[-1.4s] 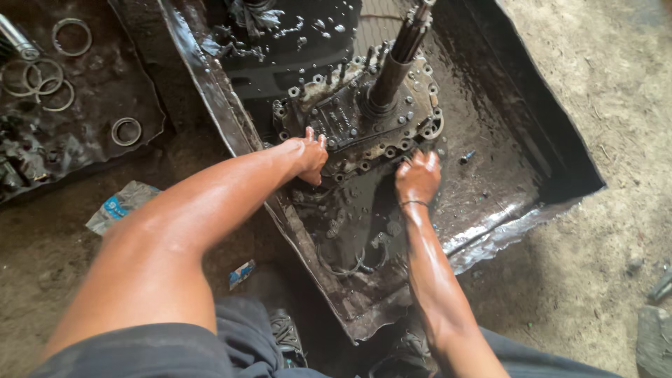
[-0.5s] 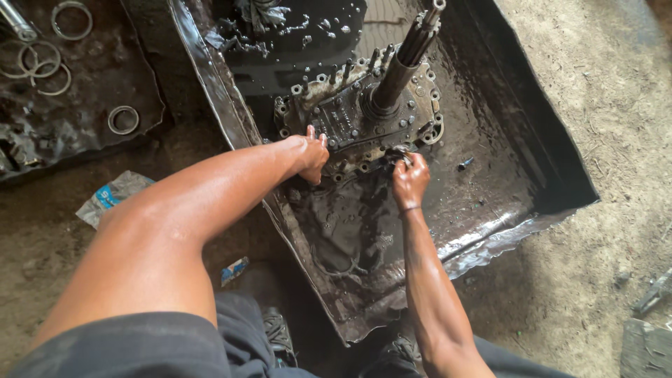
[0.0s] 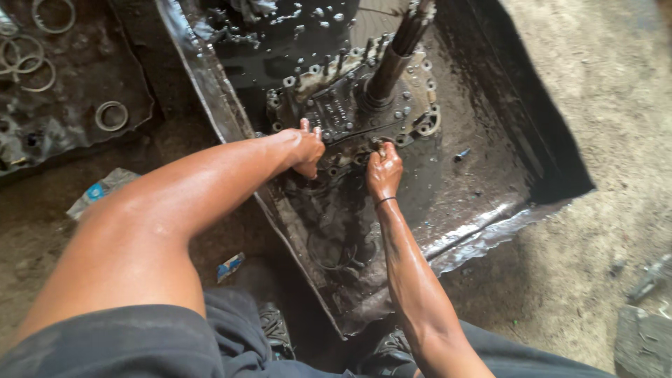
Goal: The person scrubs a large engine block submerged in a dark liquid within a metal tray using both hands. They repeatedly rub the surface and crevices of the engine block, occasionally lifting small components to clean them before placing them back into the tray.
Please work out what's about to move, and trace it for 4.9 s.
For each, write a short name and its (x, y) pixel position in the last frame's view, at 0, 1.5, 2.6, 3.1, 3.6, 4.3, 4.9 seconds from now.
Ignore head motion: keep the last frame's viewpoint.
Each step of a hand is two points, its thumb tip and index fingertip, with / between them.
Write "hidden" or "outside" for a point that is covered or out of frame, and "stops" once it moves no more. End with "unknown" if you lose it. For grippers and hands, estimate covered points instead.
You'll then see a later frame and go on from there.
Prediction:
small dark scrubbing pad: (382, 146) (390, 152) (389, 148) (383, 147) (398, 172) (407, 150) (364, 159)
left hand: (312, 170)/(315, 140) (316, 135)/(306, 119) (325, 135)/(322, 118) (319, 134)/(315, 122) (324, 144)/(315, 125) (308, 134)/(305, 119) (307, 176)/(305, 146)
right hand: (378, 151)/(379, 148) (382, 158)/(380, 155) (382, 170)/(396, 151) (375, 167)/(384, 151) (393, 176)/(403, 169) (393, 172)/(409, 157) (360, 167)/(366, 150)

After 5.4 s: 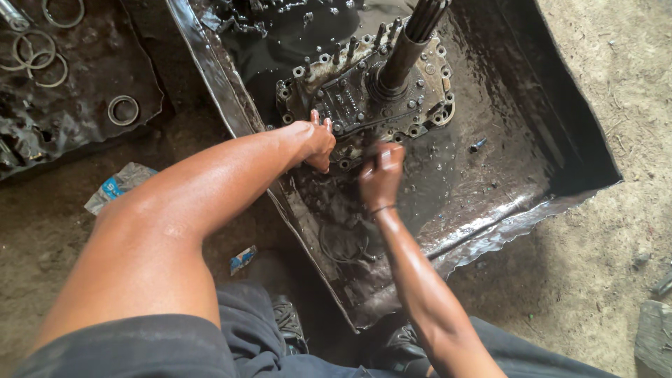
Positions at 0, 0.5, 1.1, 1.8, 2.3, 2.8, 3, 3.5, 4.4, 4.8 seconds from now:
small dark scrubbing pad: (377, 148) (369, 158) (372, 175) (377, 165) (390, 161) (354, 167) (367, 164) (377, 162) (365, 154) (365, 156)
left hand: (322, 161)/(326, 138) (330, 134)/(324, 119) (335, 145)/(325, 118) (332, 181)/(328, 147) (324, 180)/(321, 139) (324, 182)/(319, 152) (325, 180)/(319, 146) (326, 177)/(322, 145) (326, 177)/(321, 150) (325, 173)/(321, 145)
right hand: (372, 160)/(379, 143) (366, 178)/(370, 152) (380, 179)/(372, 169) (368, 167)/(371, 155) (385, 167)/(385, 156) (354, 171)/(362, 157) (358, 163)/(363, 156) (380, 167)/(377, 149) (378, 169)/(364, 150) (374, 161)/(371, 151)

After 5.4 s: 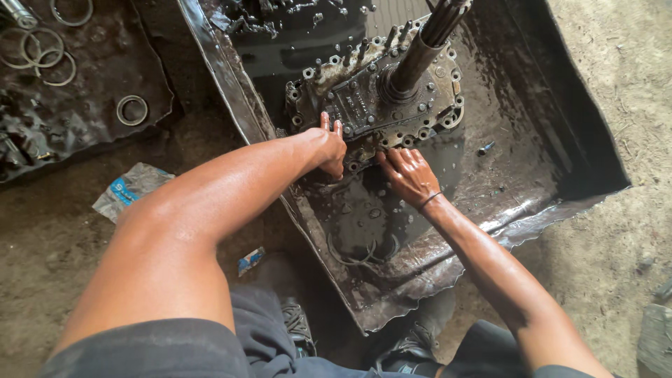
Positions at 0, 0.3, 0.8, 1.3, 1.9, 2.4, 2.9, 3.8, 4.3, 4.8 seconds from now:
small dark scrubbing pad: (382, 154) (391, 154) (381, 156) (389, 159) (388, 157) (427, 164) (409, 172) (388, 161) (387, 169) (386, 171)
left hand: (338, 176)/(334, 148) (340, 174)/(336, 147) (338, 174)/(335, 147) (348, 162)/(344, 136) (337, 177)/(331, 141) (341, 171)/(334, 136) (338, 176)/(335, 139) (340, 184)/(336, 149) (338, 184)/(337, 152) (343, 186)/(338, 152)
right hand: (393, 177)/(380, 153) (394, 168)/(396, 163) (391, 172)/(381, 150) (387, 180)/(393, 157) (396, 176)/(387, 150) (417, 182)/(432, 164) (410, 191)/(408, 171) (385, 179)/(385, 159) (388, 180)/(390, 159) (377, 177)/(391, 159)

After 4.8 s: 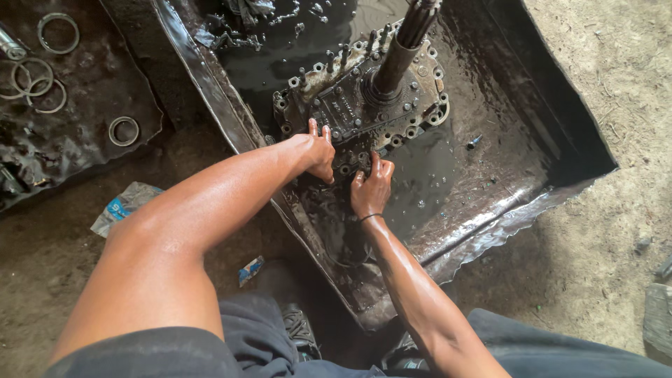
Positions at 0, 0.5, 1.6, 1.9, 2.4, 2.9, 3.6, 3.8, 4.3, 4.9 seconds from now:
small dark scrubbing pad: (371, 164) (386, 155) (386, 156) (389, 154) (394, 162) (388, 161) (390, 155) (387, 150) (388, 153) (392, 154)
left hand: (331, 183)/(324, 149) (331, 182)/(322, 144) (329, 182)/(320, 143) (331, 181)/(322, 141) (330, 182)/(322, 144) (332, 180)/(323, 139) (330, 179)/(322, 135) (331, 178)/(320, 140) (333, 182)/(322, 140) (332, 183)/(319, 146)
right hand: (362, 171)/(374, 152) (382, 159)/(384, 147) (385, 174)/(384, 159) (386, 162)/(393, 154) (391, 158)/(392, 152) (391, 169)/(388, 158) (389, 166)/(390, 151) (386, 162)/(389, 146) (387, 157)/(392, 152) (391, 156)/(394, 152)

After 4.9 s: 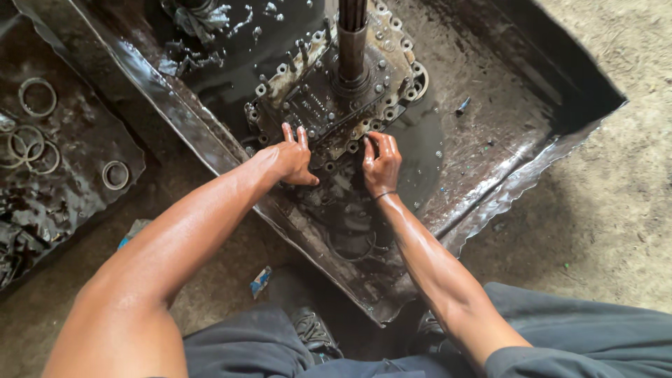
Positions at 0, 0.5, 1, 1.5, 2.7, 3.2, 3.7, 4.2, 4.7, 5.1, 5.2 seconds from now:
right hand: (370, 144)/(373, 139) (370, 144)/(373, 139) (371, 143)/(373, 141) (372, 144)/(375, 140) (367, 161)/(364, 148) (368, 153)/(370, 141) (368, 149)/(371, 139) (370, 150)/(372, 140) (371, 149)/(372, 140) (380, 150)/(379, 145) (378, 149)/(378, 143)

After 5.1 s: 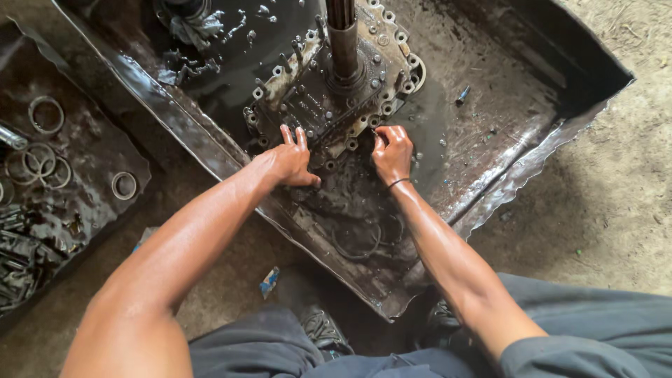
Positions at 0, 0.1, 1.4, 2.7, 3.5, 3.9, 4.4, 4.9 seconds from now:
small dark scrubbing pad: (379, 134) (378, 139) (393, 128) (388, 126) (361, 146) (409, 112) (393, 134) (291, 156)
left hand: (317, 185)/(294, 149) (316, 185)/(294, 151) (321, 182)/(299, 133) (321, 179)/(299, 128) (316, 179)/(294, 132) (315, 181)/(296, 132) (280, 149)/(269, 133) (254, 140)/(249, 108)
right hand: (377, 144)/(377, 139) (376, 143)/(376, 137) (390, 132)/(393, 125) (385, 133)/(387, 124) (355, 154)/(362, 138) (388, 133)/(402, 119) (384, 155)/(391, 138) (308, 178)/(289, 164)

